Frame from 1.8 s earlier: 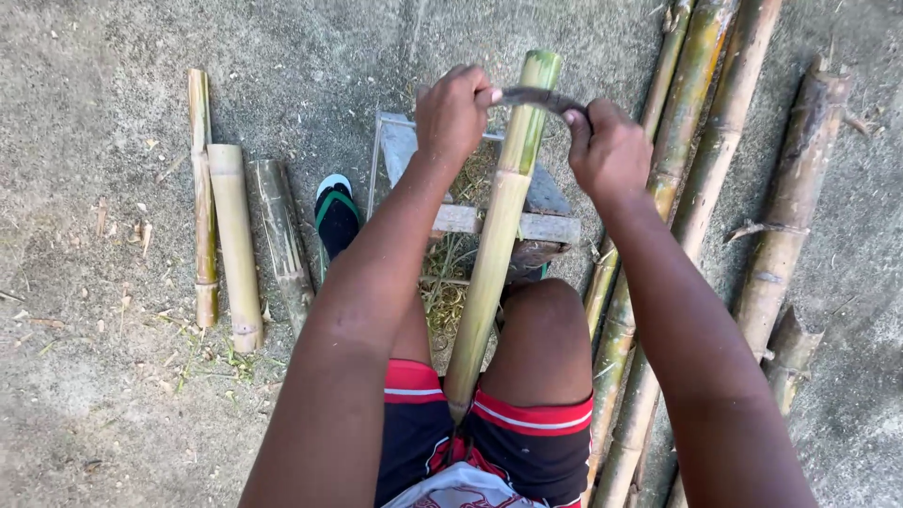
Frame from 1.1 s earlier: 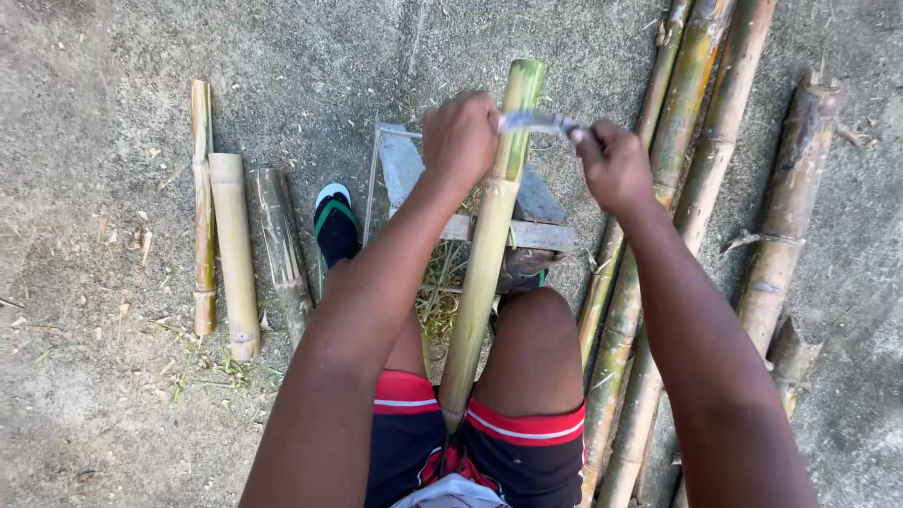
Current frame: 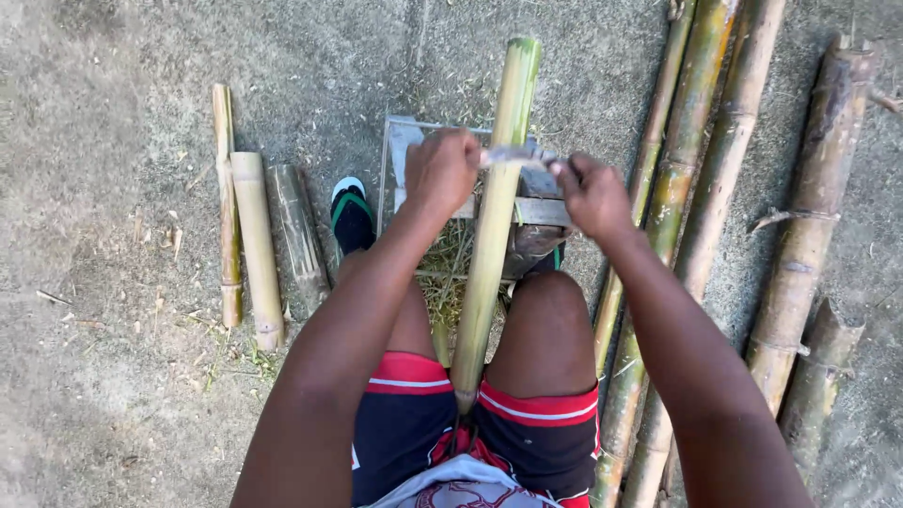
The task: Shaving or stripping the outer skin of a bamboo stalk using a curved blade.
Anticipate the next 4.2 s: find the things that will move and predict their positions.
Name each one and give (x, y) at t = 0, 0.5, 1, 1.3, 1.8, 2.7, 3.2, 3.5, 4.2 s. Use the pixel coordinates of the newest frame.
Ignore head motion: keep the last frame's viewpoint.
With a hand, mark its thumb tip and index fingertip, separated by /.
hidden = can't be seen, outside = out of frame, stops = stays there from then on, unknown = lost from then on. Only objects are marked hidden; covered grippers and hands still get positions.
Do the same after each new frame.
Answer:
curved sickle blade with dark handle: (533, 157) (537, 66) (530, 187) (543, 79) (540, 125) (652, 190) (625, 120) (561, 87) (549, 95)
pale green partly shaved bamboo stalk: (492, 226) (492, 226) (492, 226) (492, 226) (492, 226) (492, 226) (490, 249) (497, 233) (497, 233)
left hand: (477, 156)/(474, 158) (480, 63)/(473, 68) (473, 188)/(469, 191) (485, 72)/(480, 71) (482, 124)/(474, 130) (433, 159)/(426, 172) (508, 287)/(470, 220) (501, 212)/(482, 175) (493, 83)/(488, 82)
right hand: (559, 170)/(563, 185) (560, 70)/(577, 87) (548, 198)/(561, 211) (561, 93)/(570, 109) (555, 127)/(567, 148) (657, 224)/(635, 242) (639, 147)/(625, 171) (585, 111)/(592, 131) (567, 106)/(576, 129)

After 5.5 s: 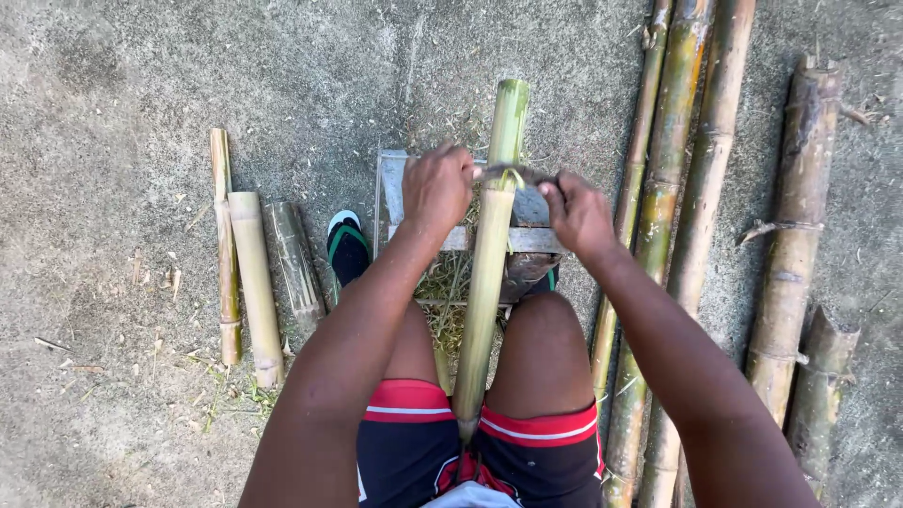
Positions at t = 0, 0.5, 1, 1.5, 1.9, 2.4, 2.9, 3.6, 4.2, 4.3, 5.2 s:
curved sickle blade with dark handle: (528, 175) (536, 144) (517, 194) (537, 118) (526, 193) (619, 171) (537, 153) (534, 103) (519, 186) (528, 138) (521, 223)
left hand: (470, 173)/(466, 174) (478, 139)/(477, 147) (455, 186)/(457, 194) (482, 111)/(482, 118) (465, 184)/(465, 194) (507, 308)/(469, 260) (496, 270)/(471, 242) (481, 94)/(476, 98) (467, 181)/(466, 188) (475, 132)/(474, 139) (468, 223)/(468, 230)
right hand: (544, 185)/(555, 199) (557, 154)/(562, 173) (535, 207)/(544, 215) (557, 128)/(566, 143) (548, 206)/(555, 221) (629, 196)/(612, 214) (560, 165)/(567, 185) (551, 115)/(565, 139) (545, 197)/(553, 208) (553, 148)/(561, 168) (541, 231)/(547, 243)

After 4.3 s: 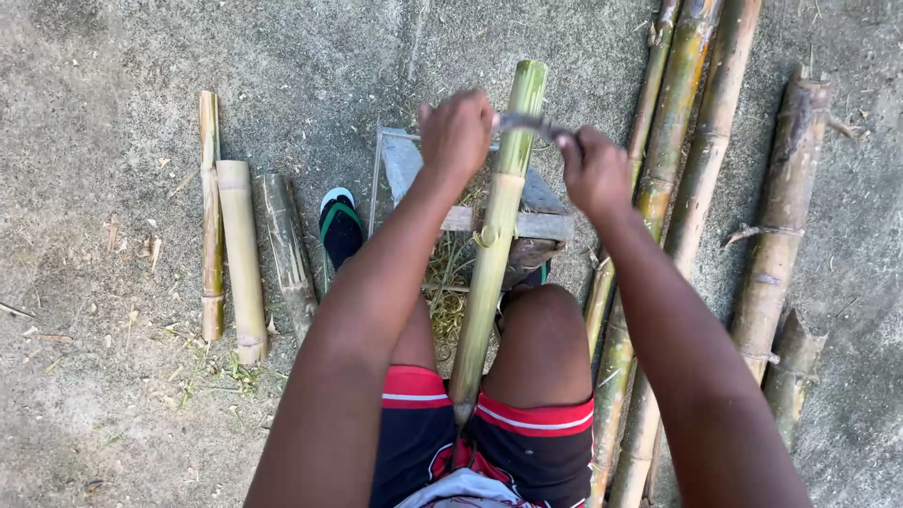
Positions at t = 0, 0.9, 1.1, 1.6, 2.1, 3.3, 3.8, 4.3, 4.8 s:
curved sickle blade with dark handle: (542, 126) (529, 211) (544, 134) (555, 103) (528, 215) (542, 245) (616, 130) (554, 103) (555, 81)
left hand: (489, 116)/(488, 122) (475, 208)/(474, 215) (492, 124)/(491, 125) (505, 91)/(496, 94) (472, 216)/(471, 223) (481, 257)/(479, 249) (503, 298)/(473, 245) (500, 188)/(480, 159) (499, 73)/(494, 74)
right hand: (567, 137)/(573, 158) (549, 220)/(553, 234) (561, 154)/(570, 169) (570, 116)/(583, 133) (548, 227)/(556, 236) (557, 256)/(566, 261) (627, 156)/(610, 178) (578, 123)/(587, 137) (574, 95)/(588, 112)

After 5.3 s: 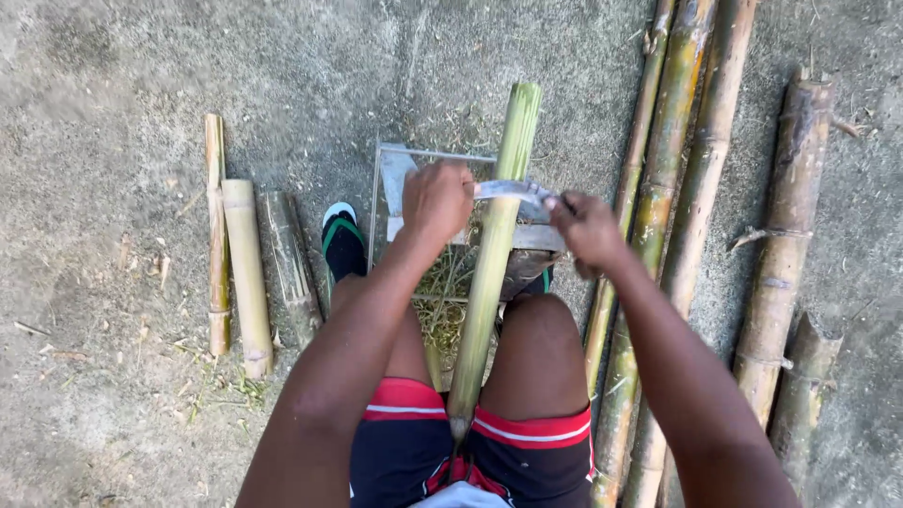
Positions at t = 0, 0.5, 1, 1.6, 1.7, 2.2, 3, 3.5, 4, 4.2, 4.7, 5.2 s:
curved sickle blade with dark handle: (529, 190) (537, 109) (527, 216) (535, 89) (533, 96) (526, 213) (540, 115) (522, 215) (539, 108) (527, 184) (595, 179) (550, 117)
left hand: (469, 188)/(468, 192) (480, 106)/(480, 109) (469, 213)/(468, 221) (474, 87)/(478, 77) (477, 85)/(476, 78) (463, 210)/(467, 212) (480, 103)/(480, 106) (463, 216)/(464, 218) (476, 95)/(476, 99) (466, 180)/(467, 183) (505, 308)/(464, 266) (488, 289)/(463, 246)
right hand: (551, 204)/(553, 220) (559, 121)/(573, 138) (547, 226)/(558, 245) (554, 106)/(565, 127) (552, 111)/(565, 133) (547, 224)/(556, 233) (558, 131)/(559, 149) (546, 229)/(546, 234) (559, 122)/(569, 139) (544, 198)/(559, 209) (611, 213)/(603, 232) (570, 139)/(580, 161)

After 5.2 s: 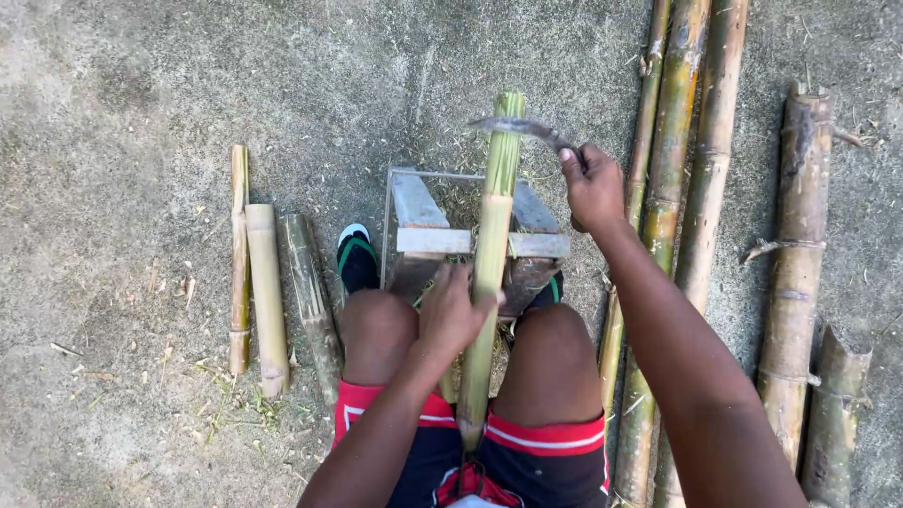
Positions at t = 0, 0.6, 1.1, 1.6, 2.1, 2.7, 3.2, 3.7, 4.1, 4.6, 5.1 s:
curved sickle blade with dark handle: (545, 133) (529, 115) (516, 238) (528, 120) (516, 242) (532, 140) (529, 111) (514, 198) (522, 194) (529, 150) (523, 245)
left hand: (492, 297)/(466, 256) (476, 111)/(474, 112) (462, 237)/(460, 241) (480, 114)/(475, 115) (458, 245)/(462, 247) (504, 323)/(466, 267) (473, 112)/(470, 103) (460, 201)/(457, 204) (471, 203)/(470, 206) (478, 143)/(473, 145) (469, 253)/(468, 257)
right hand: (565, 152)/(576, 172) (547, 127)/(559, 146) (536, 245)/(543, 250) (545, 134)/(557, 149) (536, 250)/(543, 258) (551, 156)/(560, 173) (550, 121)/(563, 132) (538, 211)/(551, 221) (545, 202)/(553, 216) (546, 159)/(560, 170) (541, 250)/(551, 255)

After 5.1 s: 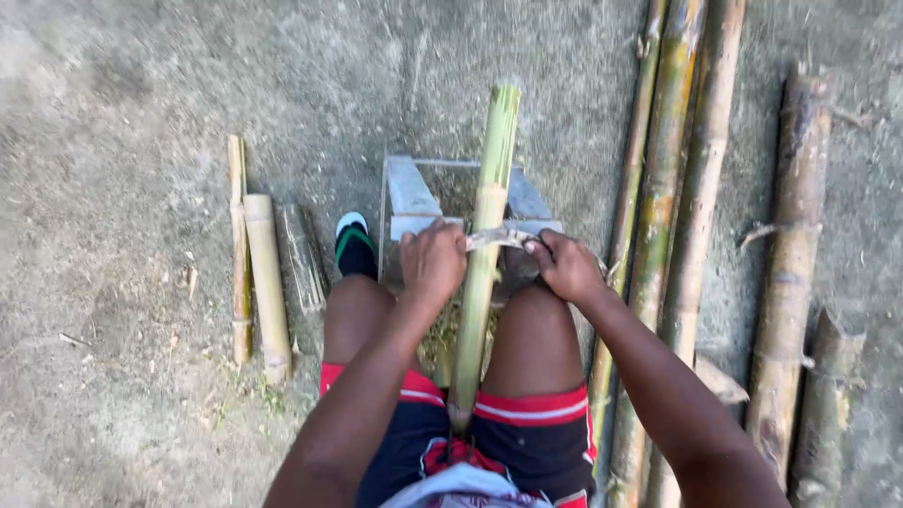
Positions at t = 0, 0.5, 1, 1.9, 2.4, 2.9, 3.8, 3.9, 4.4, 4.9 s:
curved sickle blade with dark handle: (514, 237) (524, 119) (509, 255) (521, 162) (514, 121) (498, 200) (510, 138) (511, 153) (512, 193) (517, 155)
left hand: (461, 247)/(460, 250) (473, 114)/(471, 105) (458, 266)/(454, 265) (481, 266)/(458, 230) (472, 101)/(472, 110) (451, 191)/(454, 197) (464, 131)/(465, 136) (467, 149)/(467, 156) (463, 193)/(465, 198) (464, 146)/(465, 150)
right hand: (532, 241)/(542, 247) (541, 131)/(553, 138) (525, 260)/(533, 260) (543, 175)/(548, 194) (528, 131)/(536, 146) (515, 209)/(526, 220) (525, 145)/(543, 158) (524, 162)/(542, 178) (533, 201)/(538, 213) (532, 161)/(545, 176)

